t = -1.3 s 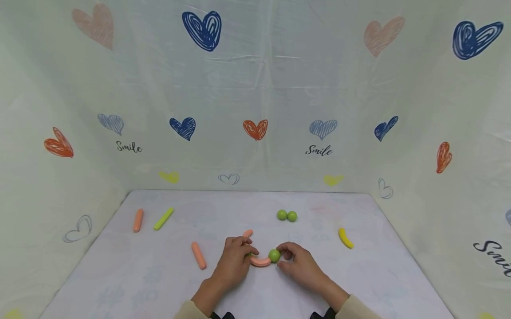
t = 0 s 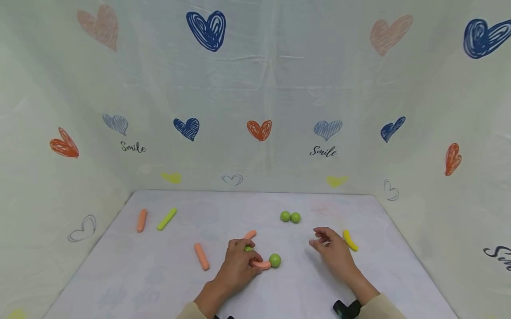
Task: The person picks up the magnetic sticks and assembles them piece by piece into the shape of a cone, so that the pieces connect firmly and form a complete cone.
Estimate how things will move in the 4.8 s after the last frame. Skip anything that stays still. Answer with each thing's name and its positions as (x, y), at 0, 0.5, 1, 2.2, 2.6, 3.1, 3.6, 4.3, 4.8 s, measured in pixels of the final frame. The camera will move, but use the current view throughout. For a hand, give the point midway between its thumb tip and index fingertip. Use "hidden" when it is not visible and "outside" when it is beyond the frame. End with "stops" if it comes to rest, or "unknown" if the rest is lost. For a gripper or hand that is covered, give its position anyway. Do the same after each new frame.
yellow curved magnetic stick: (350, 241) (347, 235) (343, 236) (346, 231) (344, 230) (341, 230) (328, 232) (309, 238) (291, 245)
right hand: (311, 238) (341, 235) (343, 237) (344, 234) (341, 233) (341, 229) (329, 230) (309, 236) (290, 243)

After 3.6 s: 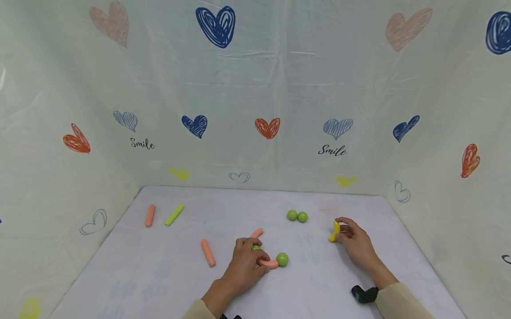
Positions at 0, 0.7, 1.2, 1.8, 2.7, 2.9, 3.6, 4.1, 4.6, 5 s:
yellow curved magnetic stick: (336, 232) (317, 238) (298, 244) (296, 245) (290, 243) (289, 242) (289, 242) (291, 242) (297, 242) (297, 242)
pink curved magnetic stick: (270, 264) (273, 265) (274, 265) (276, 266) (279, 268) (278, 268) (279, 270) (284, 272) (290, 273) (290, 273)
pink curved magnetic stick: (256, 234) (258, 235) (259, 236) (259, 237) (258, 240) (257, 241) (258, 241) (262, 243) (266, 253) (266, 253)
green magnetic ball: (283, 260) (285, 259) (287, 260) (289, 259) (291, 259) (292, 259) (292, 258) (296, 258) (300, 259) (302, 261)
green magnetic ball: (256, 248) (258, 249) (260, 250) (261, 251) (261, 255) (261, 255) (262, 256) (267, 264) (273, 267) (273, 267)
left hand: (268, 269) (271, 269) (273, 270) (274, 270) (273, 271) (272, 271) (274, 272) (273, 267) (271, 232) (277, 214)
right hand: (337, 230) (316, 237) (297, 242) (294, 242) (290, 243) (292, 244) (287, 262) (291, 261) (294, 261) (297, 262)

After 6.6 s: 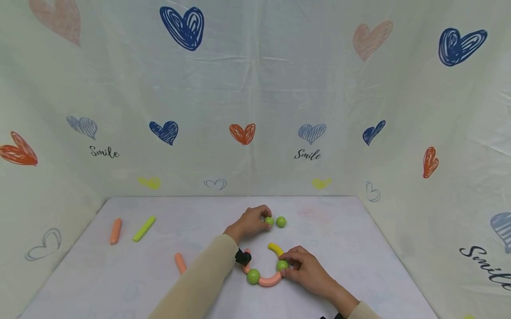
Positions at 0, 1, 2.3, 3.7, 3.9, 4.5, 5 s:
green magnetic ball: (269, 222) (260, 221) (254, 245) (254, 249) stops
left hand: (269, 224) (261, 223) (254, 248) (254, 253) stops
right hand: (276, 268) (277, 268) (277, 269) (277, 270) (277, 268) (276, 254) (274, 254)

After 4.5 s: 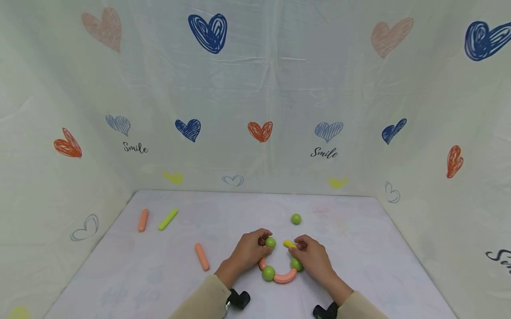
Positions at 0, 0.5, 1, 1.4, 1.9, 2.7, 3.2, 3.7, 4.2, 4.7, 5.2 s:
yellow curved magnetic stick: (290, 245) (288, 243) (287, 245) (287, 245) (289, 246) (286, 243) (283, 239) (278, 237) (278, 237) (278, 237) (272, 236)
pink curved magnetic stick: (286, 278) (286, 278) (286, 278) (286, 278) (285, 277) (286, 273) (286, 269) (285, 266) stops
green magnetic ball: (295, 264) (295, 264) (295, 264) (295, 264) (296, 263) (295, 257) (292, 252) (289, 249) (288, 248) (287, 248) (284, 245)
green magnetic ball: (271, 243) (273, 243) (275, 243) (275, 243) (273, 243) (271, 240) (266, 240) (262, 240) (262, 240) (262, 240) (257, 240)
left hand: (270, 246) (272, 246) (274, 246) (274, 247) (273, 246) (269, 243) (261, 243) (228, 241) (200, 252) (201, 258) (197, 252)
right hand: (291, 249) (288, 249) (287, 250) (289, 249) (294, 259) (291, 259) (290, 253) (287, 250) (286, 248) stops

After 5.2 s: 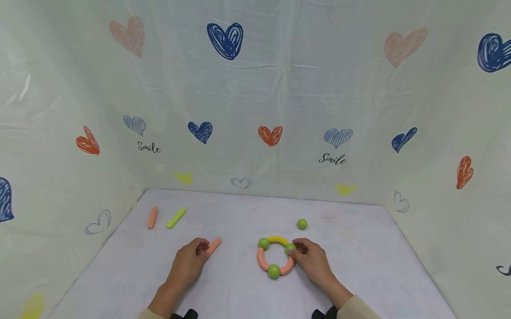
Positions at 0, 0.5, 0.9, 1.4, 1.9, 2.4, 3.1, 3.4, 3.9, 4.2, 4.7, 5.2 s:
pink straight magnetic stick: (212, 248) (212, 246) (211, 246) (211, 242) (211, 236) (217, 235) (232, 229) (244, 228) (258, 229) (263, 231) stops
left hand: (204, 252) (203, 249) (205, 251) (206, 246) (206, 242) (213, 239) (229, 233) (242, 232) (256, 233) (260, 236) stops

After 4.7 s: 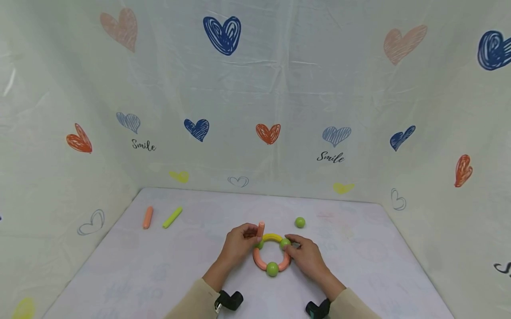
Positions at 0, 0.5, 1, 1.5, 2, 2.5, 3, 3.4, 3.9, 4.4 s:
pink curved magnetic stick: (286, 262) (282, 266) (277, 268) stops
pink curved magnetic stick: (258, 260) (256, 257) (253, 253) (253, 251) stops
green magnetic ball: (285, 244) (286, 248) (285, 251) (286, 254) stops
green magnetic ball: (272, 269) (268, 268) (261, 268) (260, 266) stops
left hand: (258, 238) (257, 238) (248, 239) (230, 234) (187, 222) (167, 216) (170, 215) (172, 220) stops
right hand: (283, 245) (284, 250) (281, 253) (282, 256) stops

